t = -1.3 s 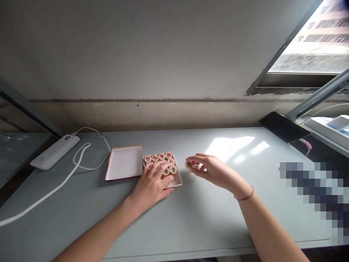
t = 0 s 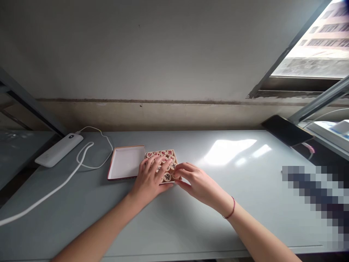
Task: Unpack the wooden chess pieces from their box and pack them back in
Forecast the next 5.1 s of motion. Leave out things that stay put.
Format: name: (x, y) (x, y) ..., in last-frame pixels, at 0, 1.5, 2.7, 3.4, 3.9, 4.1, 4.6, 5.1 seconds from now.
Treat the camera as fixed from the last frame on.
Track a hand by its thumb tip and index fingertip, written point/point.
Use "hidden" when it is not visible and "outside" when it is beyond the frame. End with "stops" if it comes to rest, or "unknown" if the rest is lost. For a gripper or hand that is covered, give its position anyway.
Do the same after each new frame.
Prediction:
printed chess box lid: (127, 162) (123, 155) (160, 163) (160, 158) stops
left hand: (173, 180)/(171, 162) (137, 159)/(139, 164) (144, 163)/(144, 162) (141, 155)/(144, 157) (137, 156)/(137, 163) (137, 156)/(138, 163) (137, 155)/(138, 162) (138, 153)/(138, 157)
right hand: (177, 179)/(173, 181) (173, 178)/(176, 179) (174, 173)/(170, 164) (176, 159)/(175, 156) (180, 154)/(184, 165) (181, 154)/(184, 164) (181, 147)/(183, 155) (181, 149)/(182, 155)

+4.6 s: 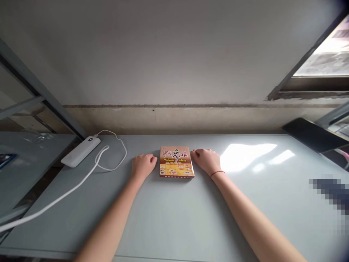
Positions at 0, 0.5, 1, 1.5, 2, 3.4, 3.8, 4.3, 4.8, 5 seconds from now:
printed chess box lid: (176, 162) (176, 162) (176, 162) (176, 162) (176, 163) (140, 164) (138, 173) stops
box tray of wooden chess pieces: hidden hidden hidden hidden hidden (179, 164) (176, 165) (173, 165) (173, 168) (172, 168)
left hand: (151, 158)/(152, 164) (151, 156)/(152, 160) (153, 158)/(153, 163) (155, 156)/(154, 161) (162, 157)/(164, 152) (156, 158)/(160, 158) (157, 161)/(160, 158) (155, 162)/(158, 162) (160, 156)/(160, 153) (160, 158)/(160, 157)
right hand: (195, 150)/(196, 158) (194, 152)/(196, 159) (194, 153)/(196, 160) (194, 155)/(197, 163) (189, 152)/(189, 162) (195, 165)/(191, 161) (191, 166)/(185, 166) (189, 170)/(184, 160) stops

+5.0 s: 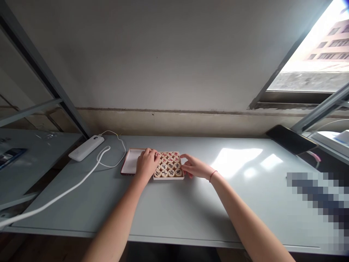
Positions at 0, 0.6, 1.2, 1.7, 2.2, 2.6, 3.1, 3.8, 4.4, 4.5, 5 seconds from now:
round wooden chess piece: (159, 155) (170, 152) (188, 147) stops
round wooden chess piece: hidden hidden hidden hidden hidden (171, 152) (187, 147) stops
left hand: (158, 155)/(158, 154) (174, 154)/(171, 154) (159, 153)/(161, 153) (159, 153)/(157, 156) (158, 154)/(159, 157) (169, 151)/(168, 151) (168, 151)/(168, 149) (163, 152)/(164, 151) (164, 154)/(163, 158) (165, 154)/(162, 157) (170, 154)/(168, 158)
right hand: (183, 168)/(179, 160) (174, 159)/(168, 153) (190, 151)/(187, 147) (181, 155)/(179, 153) (181, 155)/(179, 151) (172, 158)/(167, 154) (187, 149)/(185, 146) (187, 149)/(187, 146) (173, 159)/(177, 155) (173, 159)/(177, 156) (172, 160)/(170, 155)

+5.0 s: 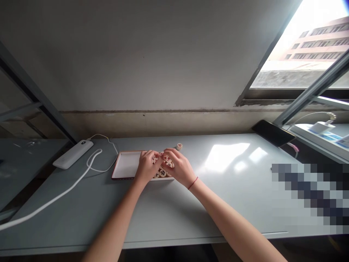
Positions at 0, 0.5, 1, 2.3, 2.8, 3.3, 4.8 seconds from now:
round wooden chess piece: (162, 155) (187, 147) stops
round wooden chess piece: hidden hidden hidden hidden (162, 155) (187, 144) (186, 145)
left hand: (162, 155)/(160, 159) (157, 153)/(158, 154) (155, 154)/(157, 154) (155, 153)/(156, 151) (160, 154)/(161, 152) (159, 154)/(159, 149) (162, 154)/(161, 157)
right hand: (164, 161)/(161, 156) (187, 146)/(186, 147) (187, 149)/(183, 147) (163, 159)/(165, 152) (164, 160)/(161, 156) (187, 146)/(187, 146) (168, 162)/(169, 154)

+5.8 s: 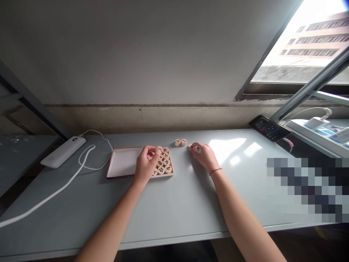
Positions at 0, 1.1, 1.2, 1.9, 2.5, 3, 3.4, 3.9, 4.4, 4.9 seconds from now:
round wooden chess piece: (159, 150) (162, 154) (164, 154) (189, 142) stops
round wooden chess piece: hidden hidden hidden hidden hidden hidden hidden (168, 150) (170, 149) (194, 144)
round wooden chess piece: hidden hidden hidden hidden hidden hidden hidden hidden (166, 150) (158, 147)
left hand: (159, 149)/(157, 152) (164, 154)/(161, 147) (166, 156)/(165, 151) (164, 156)/(165, 152) (159, 154)/(162, 154) (158, 153)/(158, 156) (164, 153)/(163, 155) (167, 149)/(164, 151) (168, 149)/(165, 151) (158, 147)/(156, 148)
right hand: (192, 147)/(191, 149) (170, 158)/(167, 147) (166, 160)/(161, 154) (190, 144)/(189, 143) (192, 142)/(191, 139) (167, 155)/(167, 150) (169, 152)/(167, 151) (170, 151)/(168, 149) (170, 152)/(167, 148) (194, 145)/(194, 145)

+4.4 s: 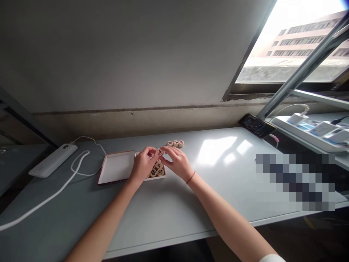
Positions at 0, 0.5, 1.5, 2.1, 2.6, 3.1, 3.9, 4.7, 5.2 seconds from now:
round wooden chess piece: (161, 152) (187, 145) stops
round wooden chess piece: (156, 153) (148, 150) (156, 155) (185, 144) stops
round wooden chess piece: hidden hidden hidden hidden hidden hidden (141, 161) (151, 156) (153, 156)
left hand: (159, 151)/(157, 153) (149, 151)/(147, 151) (156, 157)/(153, 149) (152, 156)/(151, 149) (152, 157)/(154, 151) (139, 157)/(143, 158) (143, 160)/(145, 161) (155, 156)/(153, 154) (156, 160)/(156, 152)
right hand: (162, 155)/(159, 151) (187, 146)/(186, 146) (161, 156)/(157, 152) (186, 147)/(185, 145) (187, 147)/(185, 144) (170, 151)/(166, 149) (158, 159)/(158, 158) (160, 159)/(159, 157) (164, 155)/(165, 150)

